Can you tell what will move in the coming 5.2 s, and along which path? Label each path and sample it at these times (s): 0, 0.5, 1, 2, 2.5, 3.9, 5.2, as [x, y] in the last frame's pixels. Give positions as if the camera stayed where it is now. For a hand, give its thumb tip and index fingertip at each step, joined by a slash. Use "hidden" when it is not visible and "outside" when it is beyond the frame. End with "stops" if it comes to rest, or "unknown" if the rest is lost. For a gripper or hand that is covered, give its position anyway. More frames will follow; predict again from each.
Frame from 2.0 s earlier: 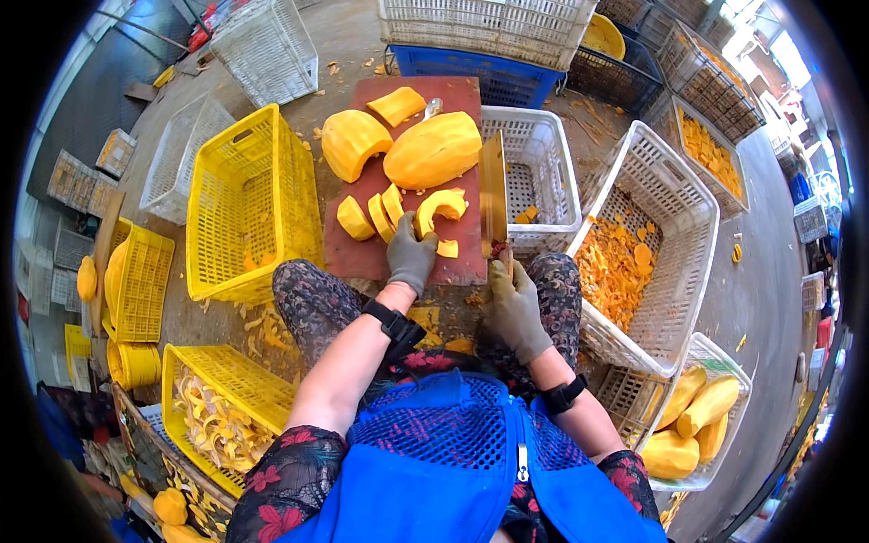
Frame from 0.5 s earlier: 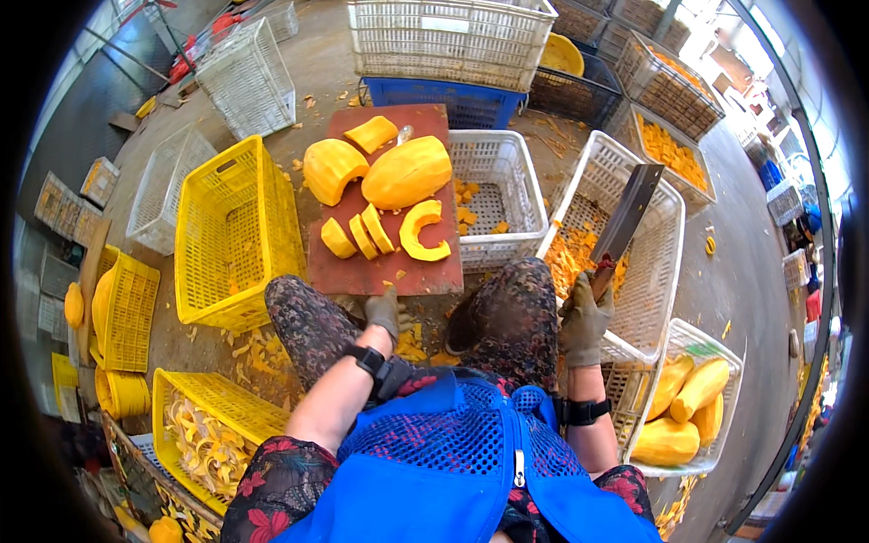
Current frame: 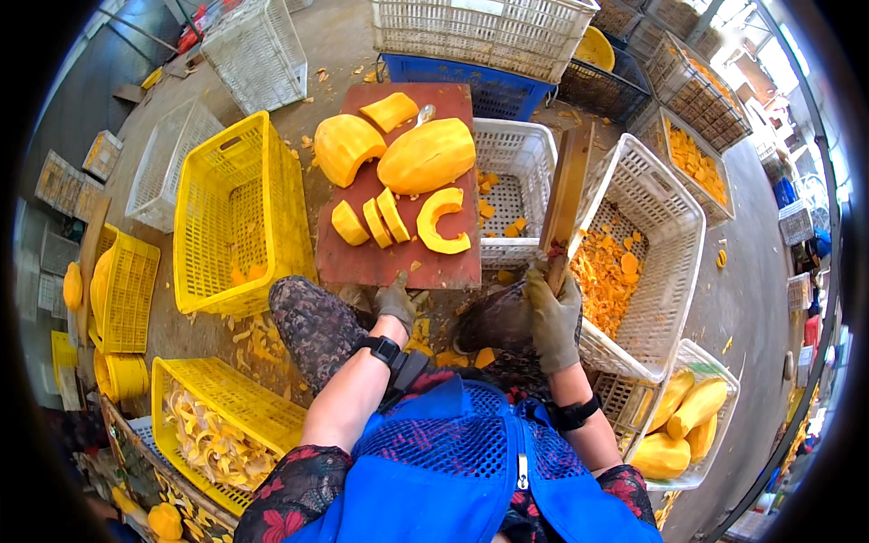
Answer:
cleaver with wooden handle: [566, 194] [511, 191] [486, 195] [483, 190] [477, 192] [527, 186] [473, 202]
C-shaped pumpkin slice: [432, 221] [432, 221] [432, 221] [448, 215] [457, 207] [455, 211] hidden
curved pumpkin slice: [392, 216] [392, 216] [392, 216] [392, 216] [392, 216] [393, 199] [433, 223]
thick pumpkin slice: [376, 223] [376, 223] [376, 223] [376, 223] [376, 223] [376, 223] [381, 205]
left hand: [403, 272]/[398, 269] [405, 254]/[403, 254] [439, 247]/[430, 242] [439, 239]/[435, 229] [443, 225]/[443, 212] [441, 206]/[434, 186] [426, 242]/[423, 215]
right hand: [534, 274]/[538, 269] [490, 248]/[491, 248] [481, 272]/[491, 255] [483, 255]/[488, 248] [480, 259]/[489, 248] [505, 243]/[511, 237] [478, 271]/[488, 256]

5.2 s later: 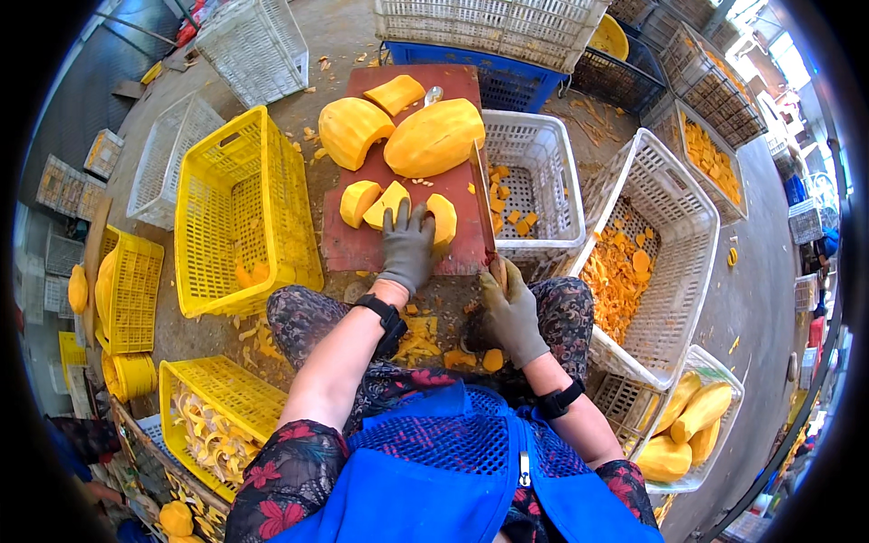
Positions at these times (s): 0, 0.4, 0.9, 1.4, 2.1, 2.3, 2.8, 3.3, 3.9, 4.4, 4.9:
cleaver with wooden handle: [483, 204] [470, 204] [464, 213] [458, 219] [471, 216] [453, 214] [527, 186] [509, 194] [426, 188] [458, 207] [476, 213]
curved pumpkin slice: [441, 221] [456, 227] [444, 217] [444, 214] [444, 217] [441, 218] [516, 173] hidden hidden hidden hidden
thick pumpkin slice: [386, 205] [383, 204] [383, 204] [383, 204] [383, 204] [383, 204] [393, 198] [417, 217] [421, 221] [425, 218] [442, 214]
left hand: [433, 242]/[431, 215] [427, 228]/[439, 216] [415, 214]/[434, 207] [423, 225]/[430, 204] [424, 222]/[426, 208] [429, 225]/[424, 208] [416, 212]/[399, 190] [421, 236]/[398, 216] [413, 236]/[401, 227] [429, 225]/[402, 206] [443, 232]/[434, 190]
right hand: [487, 278]/[498, 261] [491, 284]/[501, 263] [480, 278]/[487, 267] [472, 282]/[481, 268] [474, 280]/[485, 266] [465, 285]/[475, 271] [509, 250]/[524, 238] [496, 258]/[514, 243] [450, 280]/[460, 256] [467, 283]/[467, 273] [482, 285]/[488, 273]

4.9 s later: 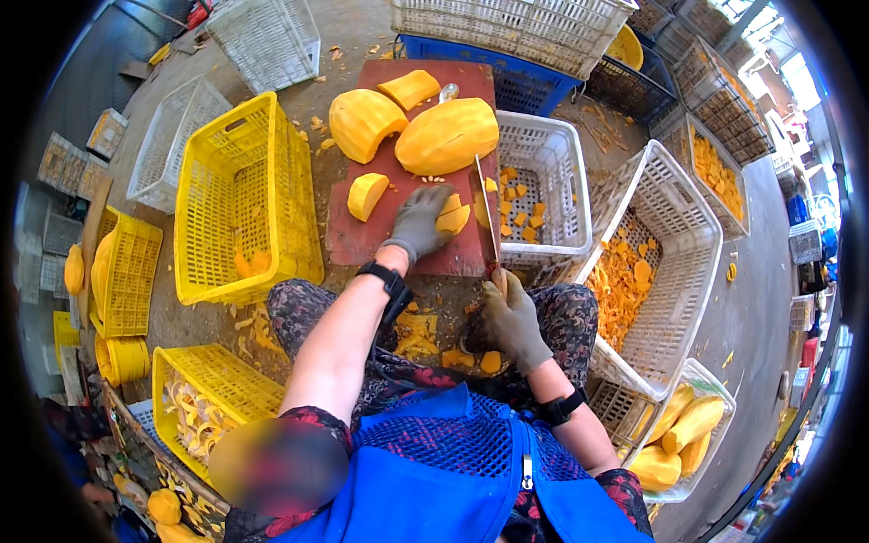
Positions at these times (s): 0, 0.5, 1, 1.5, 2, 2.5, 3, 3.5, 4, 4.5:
cleaver with wooden handle: [486, 214] [454, 219] [441, 223] [538, 192] [511, 202] [462, 211] [444, 221] [454, 210] [498, 201] [452, 191]
thick pumpkin slice: [452, 214] [445, 215] [441, 216] [502, 208] hidden hidden hidden hidden hidden hidden
pumpkin end piece: [367, 195] [367, 195] [367, 195] [366, 184] [393, 198] [436, 218] stops
left hand: [451, 231]/[444, 189] [427, 232]/[424, 204] [417, 231]/[412, 206] [401, 190]/[379, 162] [395, 208]/[378, 188] [430, 242]/[422, 222] [425, 240]/[414, 224] [438, 233]/[423, 212] [443, 234]/[428, 198] [422, 232]/[418, 203]
right hand: [489, 288]/[494, 275] [477, 281]/[486, 265] [466, 285]/[473, 270] [520, 250]/[530, 240] [503, 268]/[512, 255] [473, 279]/[473, 268] [455, 282]/[462, 268] [471, 285]/[467, 282] [496, 281]/[495, 268] [477, 276]/[481, 262]

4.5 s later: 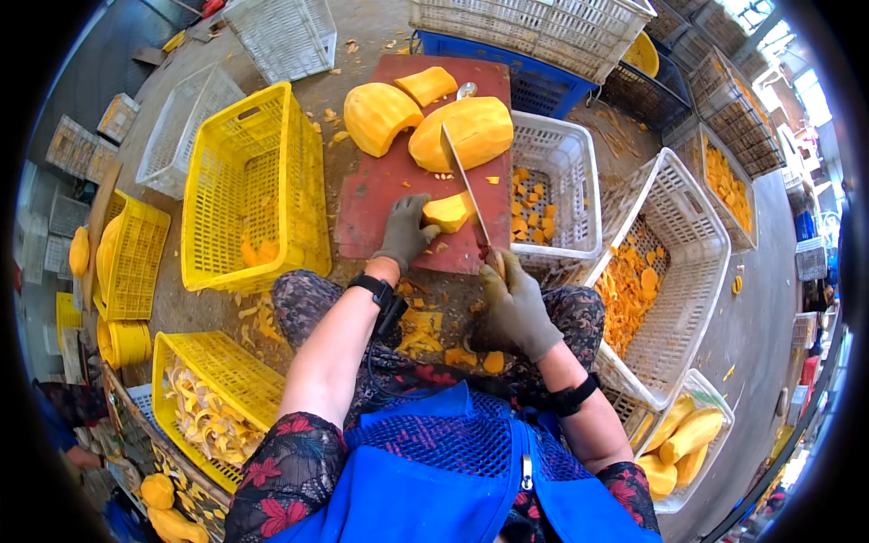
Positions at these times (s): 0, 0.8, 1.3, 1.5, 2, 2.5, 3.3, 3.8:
cleaver with wooden handle: [464, 187] [443, 215] [572, 186] [566, 175] [518, 145] [477, 179] [451, 224] [442, 183]
pumpkin end piece: [448, 212] [448, 210] [536, 216] hidden hidden hidden hidden hidden
large peeled pumpkin half: [460, 134] [460, 134] [460, 134] [460, 134] [467, 142] [444, 192] [450, 188] [453, 189]
left hand: [432, 228]/[429, 199] [430, 227]/[422, 199] [517, 211]/[516, 182] [473, 171]/[468, 145] [470, 130]/[446, 110] [441, 181]/[416, 156] [440, 169]/[426, 143] [443, 181]/[420, 152]
right hand: [485, 273]/[490, 261] [465, 278]/[471, 271] [544, 230]/[543, 228] [539, 228]/[545, 221] [508, 198]/[510, 199] [481, 252]/[495, 234] [457, 303]/[478, 275] [450, 253]/[469, 240]

